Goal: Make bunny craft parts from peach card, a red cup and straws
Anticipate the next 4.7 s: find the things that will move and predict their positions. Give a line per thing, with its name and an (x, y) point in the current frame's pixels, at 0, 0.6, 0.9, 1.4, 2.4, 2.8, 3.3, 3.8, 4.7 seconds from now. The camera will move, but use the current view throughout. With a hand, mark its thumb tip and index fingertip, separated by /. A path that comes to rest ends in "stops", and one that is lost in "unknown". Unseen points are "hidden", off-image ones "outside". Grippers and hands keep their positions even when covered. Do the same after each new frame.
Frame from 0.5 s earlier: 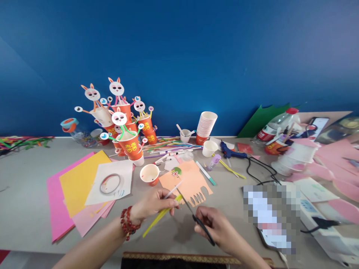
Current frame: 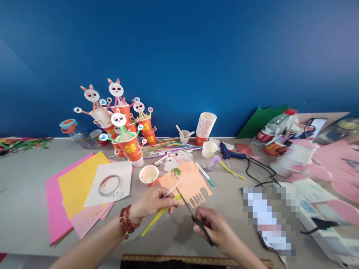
black-handled scissors: (192, 215) (193, 217) (191, 218) (192, 217) (181, 230) (214, 208) (232, 198) (220, 196) (221, 197)
bunch of yellow and white straws: (162, 213) (161, 215) (160, 218) (159, 216) (145, 231) (147, 222) (152, 216) (146, 216) (156, 210)
left hand: (179, 202)/(175, 212) (179, 202)/(175, 213) (179, 206)/(176, 215) (176, 203)/(175, 213) (163, 215)/(162, 224) (161, 203)/(162, 210) (162, 194)/(162, 199) (154, 194)/(154, 197) (159, 184)/(164, 187)
right hand: (193, 227)/(205, 226) (192, 228)/(206, 229) (194, 231)/(202, 231) (195, 227)/(200, 232) (185, 244)/(194, 241) (208, 210)/(223, 219) (228, 199)/(237, 208) (225, 202)/(229, 203) (164, 216)/(153, 214)

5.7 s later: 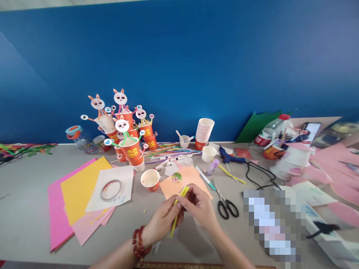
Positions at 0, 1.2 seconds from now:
left hand: (183, 200)/(183, 211) (180, 196)/(184, 203)
right hand: (178, 195)/(184, 196) (177, 189)/(178, 192)

